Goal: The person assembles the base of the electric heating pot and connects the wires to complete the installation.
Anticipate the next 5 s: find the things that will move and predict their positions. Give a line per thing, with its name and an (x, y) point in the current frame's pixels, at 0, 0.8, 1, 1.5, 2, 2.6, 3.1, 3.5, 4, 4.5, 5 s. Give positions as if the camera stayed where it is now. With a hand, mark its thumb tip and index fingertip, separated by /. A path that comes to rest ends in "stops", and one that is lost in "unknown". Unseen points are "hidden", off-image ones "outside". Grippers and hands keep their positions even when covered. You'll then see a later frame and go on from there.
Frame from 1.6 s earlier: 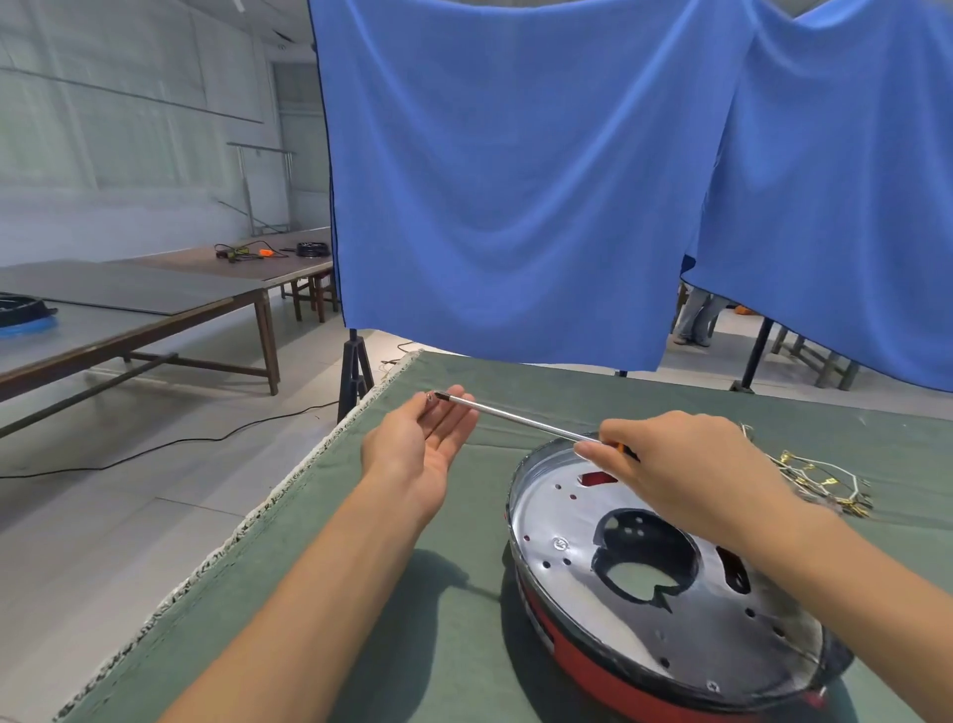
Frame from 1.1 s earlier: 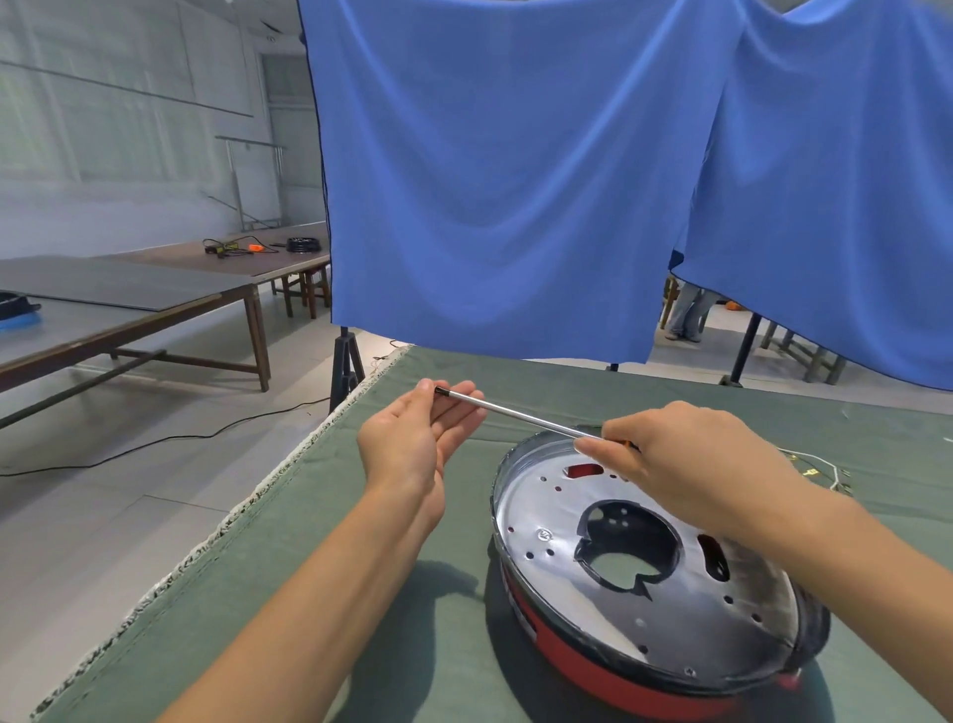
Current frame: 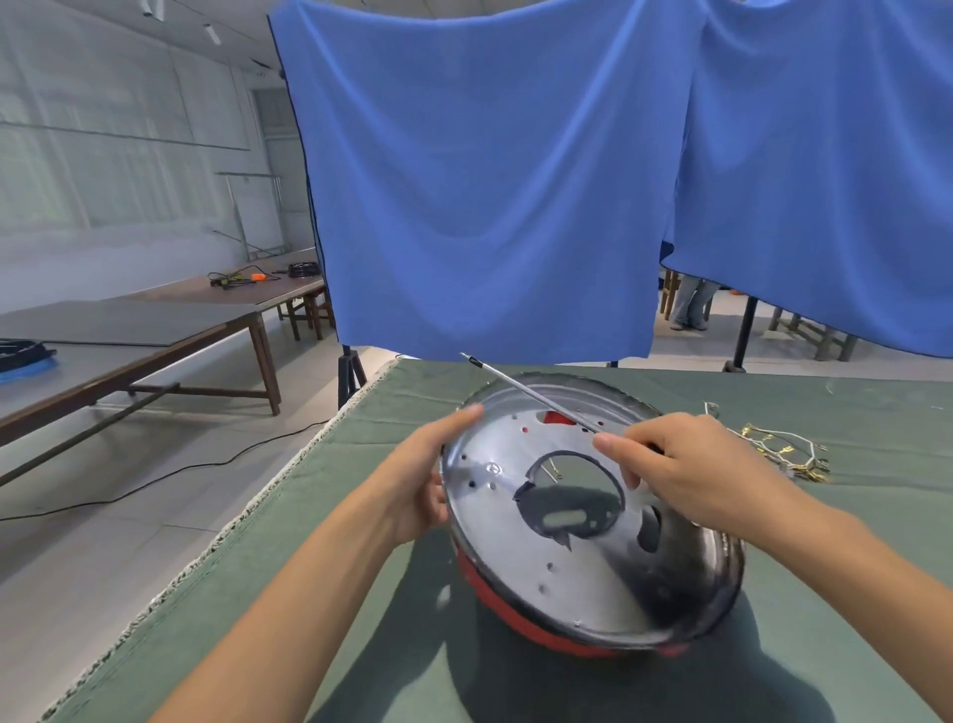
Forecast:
round red and black pot base with metal plate: (587, 514) (487, 434) (486, 433) (496, 432) (513, 420) (521, 404) (513, 400) (490, 399) stops
screwdriver with black and orange handle: (618, 440) (584, 454) (586, 451) (598, 438) (635, 385) (639, 400) (662, 434) (605, 461) (603, 460) (608, 454) (620, 441)
small black screw: (466, 356) (406, 404) (405, 401) (410, 398) (438, 387) (448, 395) (457, 418) (432, 430) (433, 436) (431, 430) (441, 432)
left hand: (493, 417)/(506, 444) (411, 344)/(438, 361) (413, 346)/(439, 362) (417, 343)/(445, 354) (444, 338)/(464, 336) (449, 346)/(455, 332) (463, 388)/(445, 339) (425, 391)/(416, 353) (428, 401)/(418, 356) (423, 400)/(387, 361) (411, 383)/(431, 376)
right hand: (592, 428)/(639, 482) (550, 446)/(618, 481) (551, 444)/(609, 473) (544, 427)/(613, 459) (598, 374)/(632, 383) (580, 410)/(638, 406) (663, 475)/(678, 461) (557, 453)/(633, 489) (593, 465)/(643, 506) (600, 475)/(640, 465) (613, 464)/(648, 435)

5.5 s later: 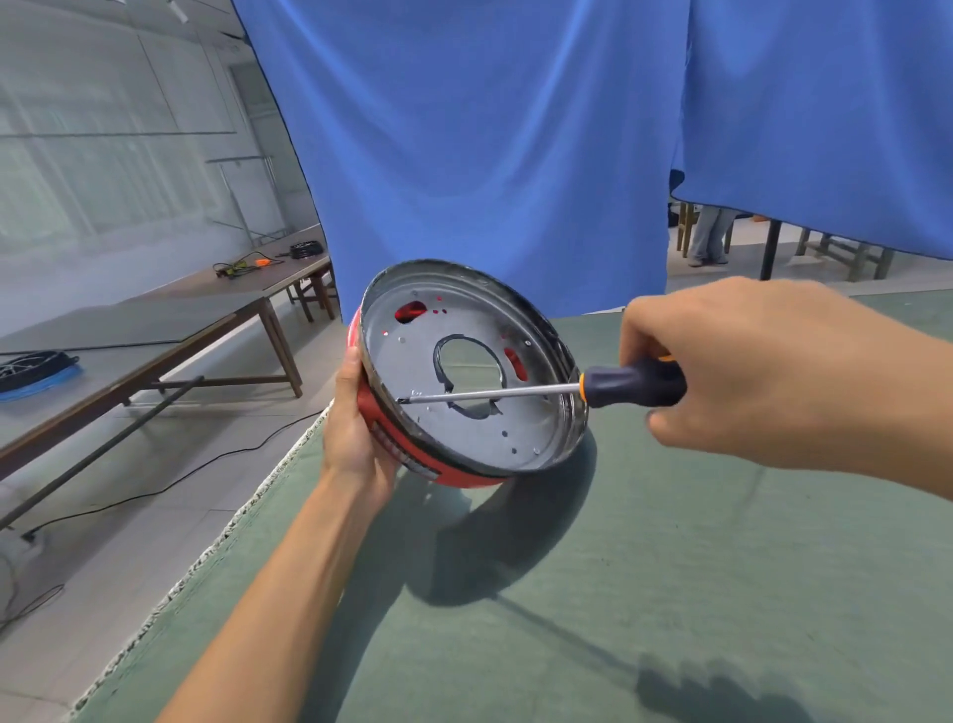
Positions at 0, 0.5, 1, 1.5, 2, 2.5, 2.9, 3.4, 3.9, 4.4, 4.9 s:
round red and black pot base with metal plate: (469, 373) (472, 366) (445, 354) (417, 351) (418, 347) (422, 349) (419, 350) stops
screwdriver with black and orange handle: (599, 388) (605, 335) (577, 330) (559, 340) (551, 341) (563, 328) (557, 350) (540, 359) (527, 364) (534, 370) (540, 375)
small black screw: (404, 400) (409, 395) (396, 373) (377, 371) (377, 371) (381, 376) (374, 380) (361, 392) (348, 396) (346, 398) (355, 395)
left hand: (360, 345)/(406, 330) (373, 349)/(407, 331) (358, 336)/(393, 321) (337, 335)/(365, 323) (331, 336)/(362, 317) (347, 336)/(376, 321) (337, 340)/(370, 326) (329, 355)/(360, 336) (318, 358)/(352, 337) (318, 358)/(353, 336) (323, 357)/(360, 334)
right hand: (632, 401)/(643, 374) (630, 337)/(628, 318) (615, 286)/(637, 297) (647, 250)/(658, 302) (629, 288)/(646, 314) (645, 270)/(654, 265) (642, 267)/(656, 326) (614, 283)/(628, 333) (602, 314)/(616, 318) (622, 302)/(623, 335) (617, 294)/(624, 361)

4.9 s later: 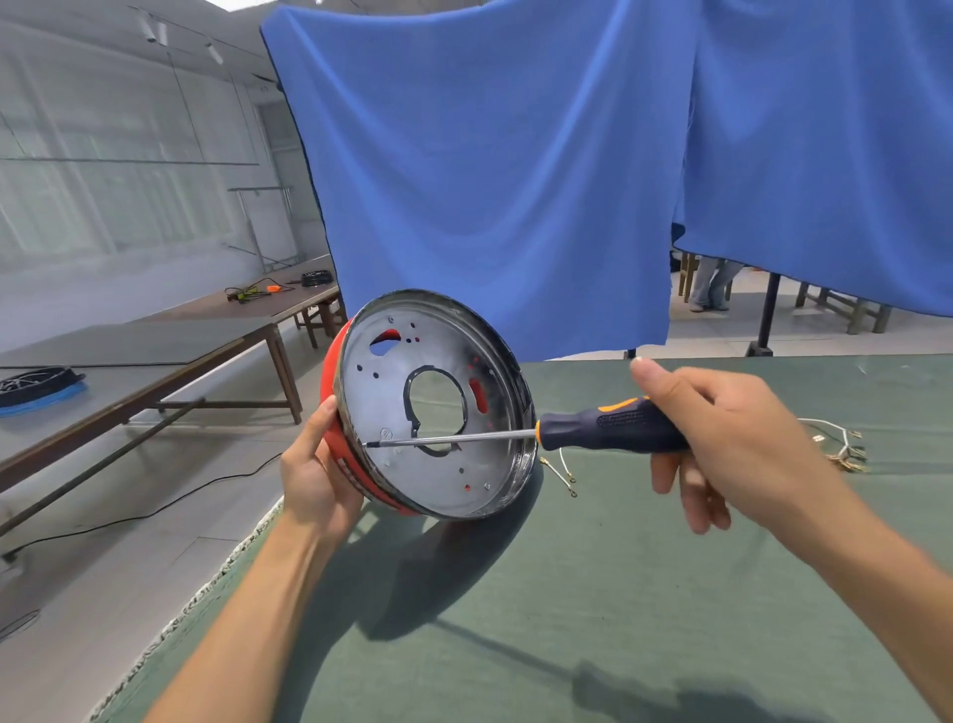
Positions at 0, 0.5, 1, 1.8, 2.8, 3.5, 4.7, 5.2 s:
round red and black pot base with metal plate: (430, 405) (513, 444) (540, 478) (569, 490) stops
screwdriver with black and orange handle: (548, 432) (545, 370) (439, 344) (457, 330) (443, 334) (424, 341) (431, 338) (480, 339)
small black screw: (369, 444) (413, 454) (409, 476) (443, 481) hidden hidden hidden hidden
left hand: (335, 398)/(373, 378) (408, 419)/(451, 416) (433, 452)/(449, 467) (445, 445)/(451, 451) (452, 476)/(441, 491) (465, 470)/(452, 493) (449, 478)/(449, 488) (447, 475)/(444, 477)
right hand: (624, 361)/(629, 423) (587, 301)/(618, 296) (434, 250)/(439, 235) (433, 256)/(451, 242) (391, 251)/(422, 223) (352, 258)/(379, 220) (361, 232)/(402, 230) (465, 228)/(496, 233)

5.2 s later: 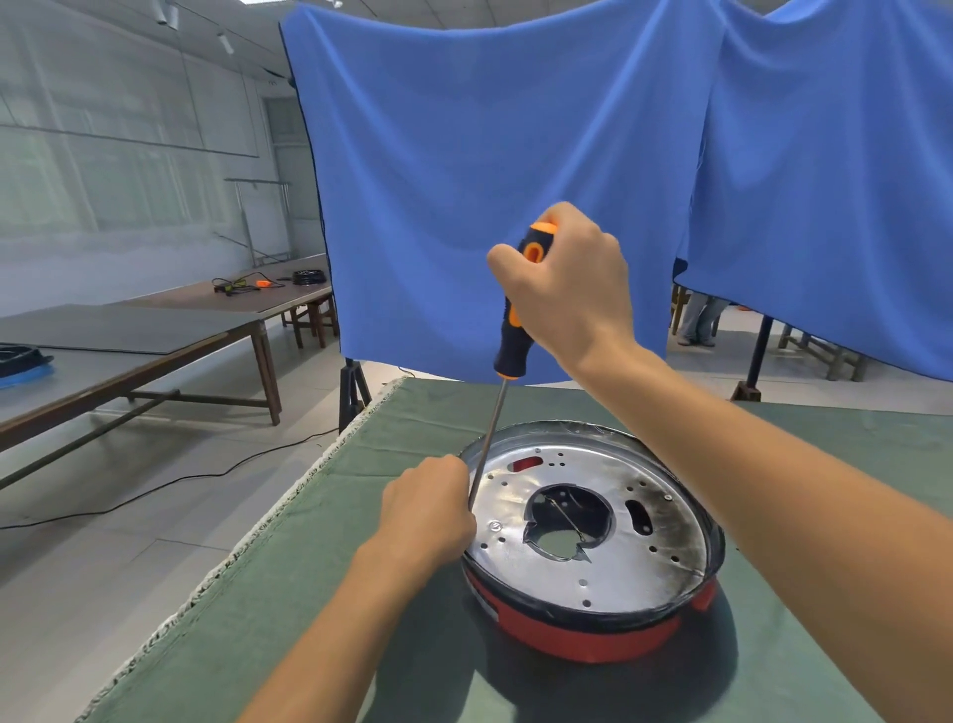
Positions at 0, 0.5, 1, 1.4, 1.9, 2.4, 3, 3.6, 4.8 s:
screwdriver with black and orange handle: (508, 371) (558, 345) (533, 439) (573, 412) (604, 394) (560, 401) (546, 402) (547, 402) (567, 395)
left hand: (448, 509)/(447, 512) (447, 508)/(455, 503) (453, 514)/(449, 543) (448, 524)/(474, 531) (437, 492)/(470, 478) (448, 484)/(470, 474) (443, 499)/(462, 517) (446, 506)/(466, 524) (458, 533)/(457, 526)
right hand: (502, 251)/(538, 261) (591, 241)/(621, 257) (583, 383)/(602, 395) (630, 333)/(653, 355) (664, 289)/(694, 308) (600, 290)/(629, 305) (577, 287)/(610, 301) (576, 288)/(608, 304) (604, 282)/(638, 303)

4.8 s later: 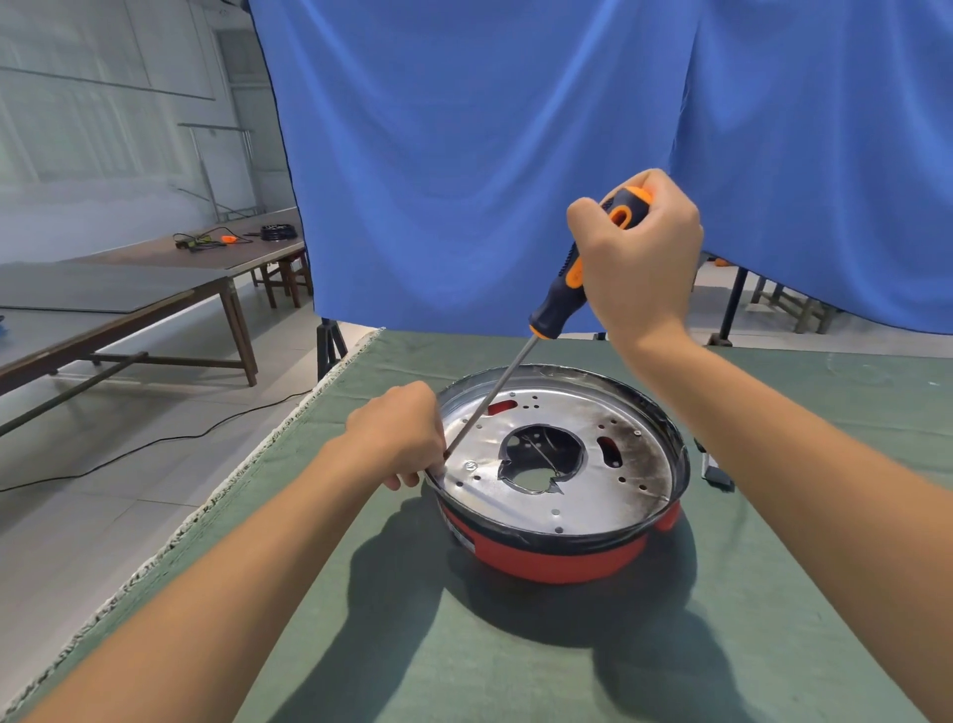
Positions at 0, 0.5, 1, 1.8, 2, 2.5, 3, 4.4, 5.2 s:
screwdriver with black and orange handle: (543, 326) (529, 329) (486, 319) (409, 309) (428, 308) (443, 312) stops
left hand: (437, 471)/(437, 465) (434, 470)/(436, 471) (429, 465)/(429, 465) (432, 460)/(434, 473) (423, 448)/(437, 466) (420, 454)/(441, 470) (422, 448)/(442, 459) (425, 432)/(440, 424) (421, 435)/(440, 432)
right hand: (582, 207)/(616, 227) (563, 207)/(597, 224) (490, 188)/(520, 193) (351, 171)/(368, 182) (349, 174)/(419, 164) (418, 185)/(438, 191) (417, 205)/(439, 214) (427, 219)/(448, 223) (444, 244)/(456, 235)

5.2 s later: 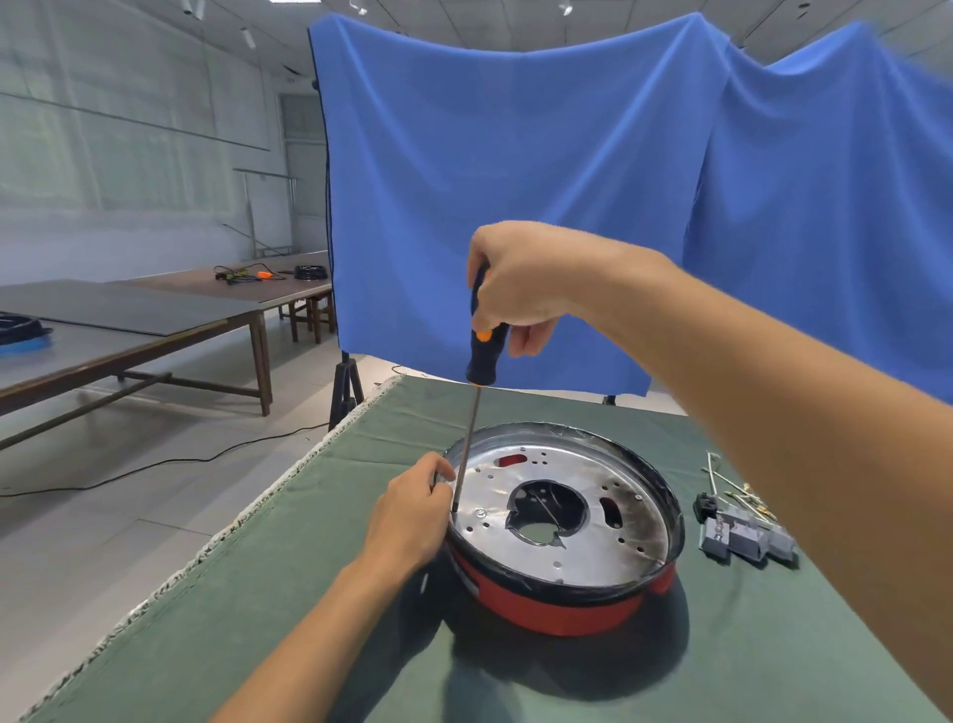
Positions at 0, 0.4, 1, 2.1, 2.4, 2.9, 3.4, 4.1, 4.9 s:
round red and black pot base with metal plate: (561, 528) (561, 528) (561, 528) (561, 528) (558, 523) (529, 456) (512, 452) (524, 530) (514, 520)
screwdriver with black and orange handle: (479, 377) (490, 382) (509, 388) (539, 388) (568, 398) (700, 361) (669, 492) (659, 592) (647, 558)
left hand: (438, 480)/(455, 479) (437, 482)/(454, 479) (435, 484)/(453, 484) (434, 458)/(437, 470) (613, 562)/(558, 560) (559, 458)/(536, 480) (403, 409)/(422, 409) (410, 439)/(414, 467) (595, 574)/(564, 567)
right hand: (481, 318)/(491, 312) (496, 283)/(515, 284) (507, 312)/(541, 310) (556, 329)/(582, 339) (625, 347)/(628, 393) (707, 414)/(671, 412) (659, 492)/(662, 526) (642, 517)/(644, 533) (706, 544)/(720, 516)

